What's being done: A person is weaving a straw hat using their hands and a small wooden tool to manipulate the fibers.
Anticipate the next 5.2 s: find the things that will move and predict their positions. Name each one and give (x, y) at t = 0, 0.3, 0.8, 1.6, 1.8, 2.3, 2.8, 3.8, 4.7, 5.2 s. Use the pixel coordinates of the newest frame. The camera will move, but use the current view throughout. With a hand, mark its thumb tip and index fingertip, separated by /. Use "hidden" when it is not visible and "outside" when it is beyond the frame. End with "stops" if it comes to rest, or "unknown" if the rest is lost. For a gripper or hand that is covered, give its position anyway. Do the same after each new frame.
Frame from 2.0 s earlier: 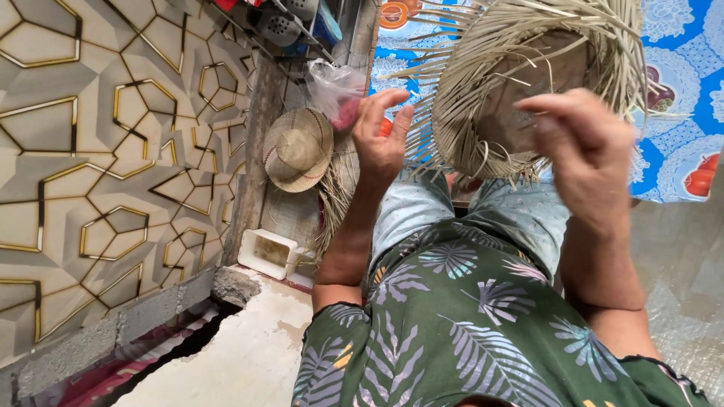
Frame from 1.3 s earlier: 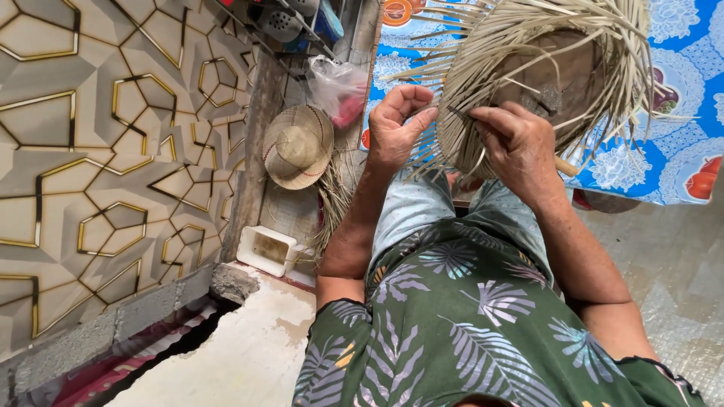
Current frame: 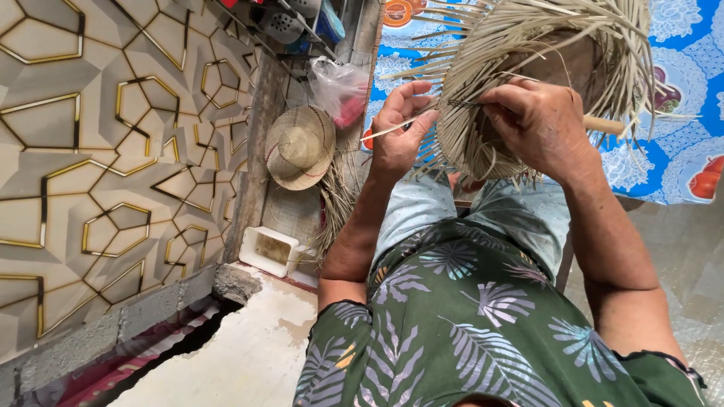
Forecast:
wooden-handled awl: (593, 123) (593, 113) (590, 100) (580, 68) (579, 69) (579, 69) (581, 71) (586, 70) (596, 62) (614, 79)
left hand: (434, 114)/(426, 85) (434, 112)/(427, 88) (432, 112)/(428, 90) (425, 123)/(423, 96) (421, 131)/(427, 124) (432, 131)/(430, 131) (416, 114)/(407, 102) (442, 118)/(433, 125) (432, 118)/(421, 132) (439, 113)/(430, 121)
right hand: (487, 106)/(485, 105) (485, 108)/(482, 104) (481, 102)/(488, 111) (471, 101)/(467, 100) (472, 100)/(467, 99) (474, 101)/(466, 99) (474, 101)/(467, 100) (480, 99)/(466, 98) (494, 96)/(462, 96) (488, 104)/(478, 87)

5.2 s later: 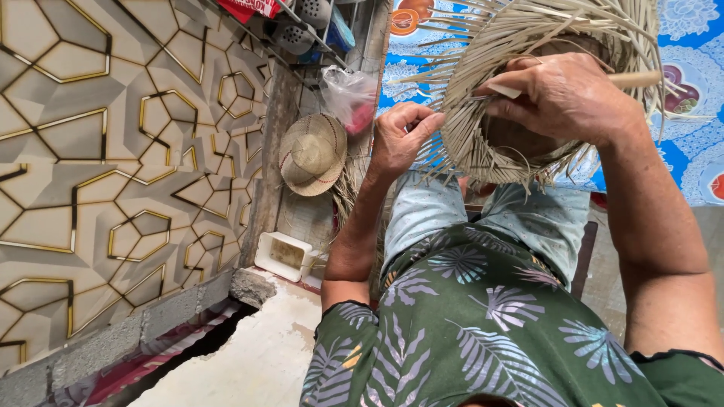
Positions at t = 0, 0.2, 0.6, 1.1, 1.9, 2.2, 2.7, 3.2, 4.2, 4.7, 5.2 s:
wooden-handled awl: (618, 80) (606, 100) (584, 135) hidden hidden hidden hidden (637, 114) (585, 161) (576, 154) (601, 116)
left hand: (443, 118)/(434, 127) (436, 121)/(430, 123) (440, 116)/(435, 119) (447, 109)/(438, 113) (457, 104)/(450, 102) (454, 107)/(448, 102) (453, 117)/(448, 104) (431, 108)/(443, 104) (444, 115)/(444, 113) (457, 114)/(442, 101) (441, 109)/(443, 102)
right hand: (491, 108)/(481, 92) (478, 114)/(469, 101) (489, 116)/(474, 97) (482, 105)/(471, 96) (467, 111)/(464, 101) (491, 85)/(492, 84) (523, 66)/(524, 63) (518, 60)/(569, 73) (488, 122)/(488, 119) (473, 122)/(467, 125) (493, 109)/(498, 107)

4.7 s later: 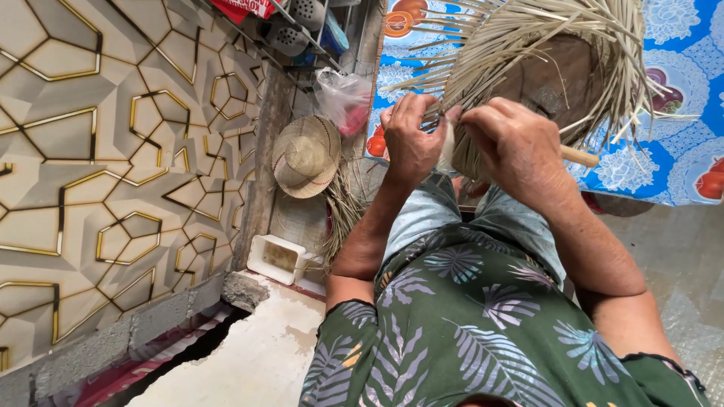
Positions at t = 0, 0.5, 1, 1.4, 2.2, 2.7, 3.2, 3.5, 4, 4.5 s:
wooden-handled awl: (570, 154) (593, 117) (591, 101) (589, 87) (589, 91) (593, 76) (591, 80) (582, 95) (581, 65) (580, 68)
left hand: (453, 115)/(438, 102) (437, 110)/(439, 103) (435, 110)/(439, 103) (439, 111)/(442, 102) (435, 108)/(441, 102) (437, 110)/(441, 102) (434, 110)/(438, 99) (435, 109)/(440, 99) (438, 109)/(444, 98) (431, 117)/(439, 115)
right hand: (469, 122)/(464, 125) (489, 110)/(494, 108) (477, 100)/(491, 107) (474, 101)/(495, 110) (479, 97)/(495, 107) (476, 98)/(491, 101) (474, 97)/(492, 102) (477, 97)/(492, 108) (470, 99)/(479, 97) (470, 98)/(478, 96)

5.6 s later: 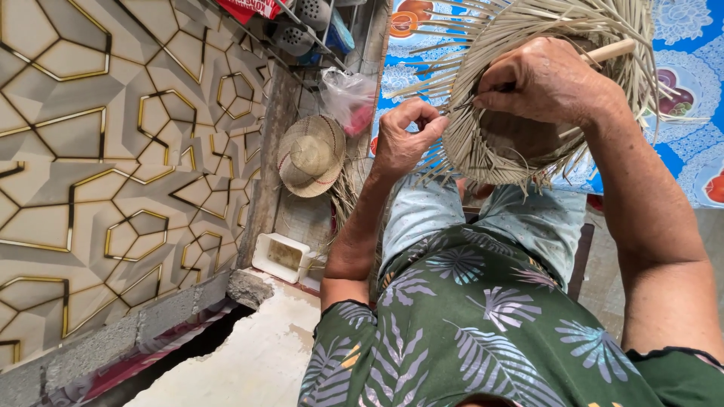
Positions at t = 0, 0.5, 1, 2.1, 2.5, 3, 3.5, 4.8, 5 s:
wooden-handled awl: (595, 55) (599, 54) (600, 55) (581, 104) (582, 105) (573, 134) hidden (611, 120) (605, 129)
left hand: (444, 120)/(433, 132) (442, 119)/(432, 129) (442, 116)/(432, 128) (443, 110)/(437, 112) (434, 113)/(428, 116) (438, 115)/(428, 115) (455, 100)/(450, 93) (454, 107)/(445, 116) (436, 110)/(443, 94)
right hand: (479, 102)/(488, 100) (482, 100)/(492, 102) (484, 98)/(492, 99) (476, 100)/(474, 97) (477, 100)/(477, 96) (477, 120)/(464, 108) (481, 108)/(469, 97) (541, 60)/(542, 63) (524, 58)/(547, 63)

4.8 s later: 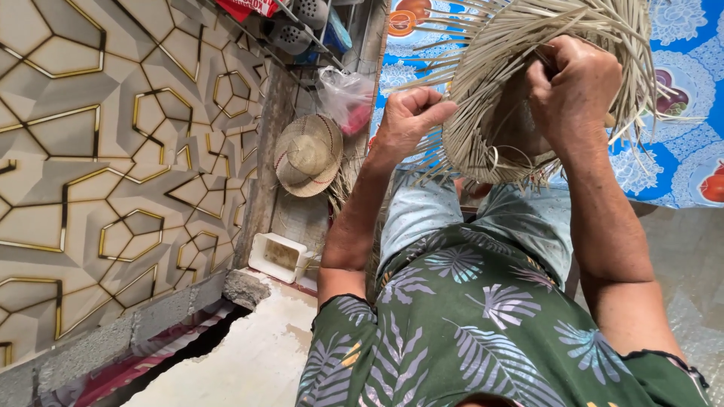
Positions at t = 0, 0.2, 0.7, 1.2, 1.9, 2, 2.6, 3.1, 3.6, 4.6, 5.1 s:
wooden-handled awl: (610, 119) (603, 127) (585, 151) (578, 151) (578, 150) (577, 150) (596, 135) (597, 113) (591, 93) (586, 70) (584, 70)
left hand: (453, 106)/(444, 115) (435, 109)/(442, 93) (443, 107)/(442, 88) (442, 108)/(446, 100) (444, 109)/(448, 102) (444, 109)/(448, 102) (447, 105)/(443, 99) (441, 107)/(445, 100) (440, 105)/(442, 96) (421, 120)/(420, 96) (440, 108)/(443, 104)
right hand: (539, 59)/(541, 62) (523, 56)/(546, 61) (487, 116)/(487, 112) (485, 113)/(485, 112) (479, 117)/(483, 117) (478, 116)/(482, 116) (486, 103)/(490, 103) (487, 108)/(493, 106) (479, 96)/(494, 105) (474, 97)/(479, 96) (471, 97)/(479, 95)

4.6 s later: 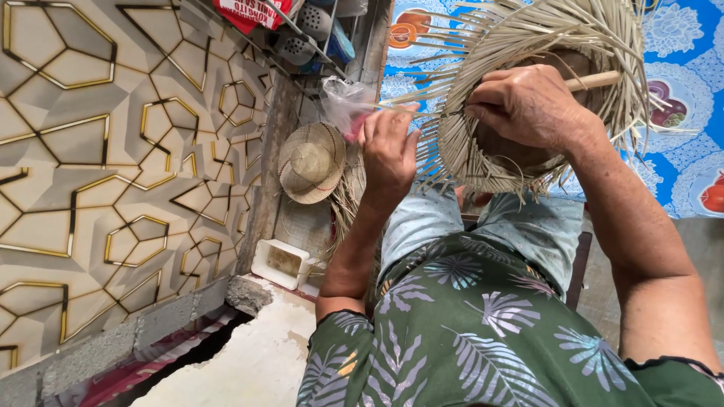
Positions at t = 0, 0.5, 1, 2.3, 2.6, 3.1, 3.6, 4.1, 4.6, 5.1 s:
wooden-handled awl: (578, 84) (576, 83) (579, 84) (585, 73) (592, 72) (587, 117) hidden hidden hidden hidden
left hand: (418, 131)/(417, 108) (436, 120)/(439, 116) (439, 122)/(429, 128) (432, 118)/(423, 134) (434, 115)/(423, 132) (432, 114)/(428, 116) (440, 113)/(433, 119) (457, 111)/(450, 106) (457, 111)/(448, 110) (446, 101)/(432, 122)
right hand: (470, 109)/(476, 108) (467, 109)/(475, 107) (470, 108)/(476, 105) (475, 106)/(473, 106) (478, 105)/(470, 103) (475, 114)/(461, 108) (474, 117)/(468, 104) (476, 108)/(471, 101) (471, 106)/(467, 101) (530, 69)/(532, 70)

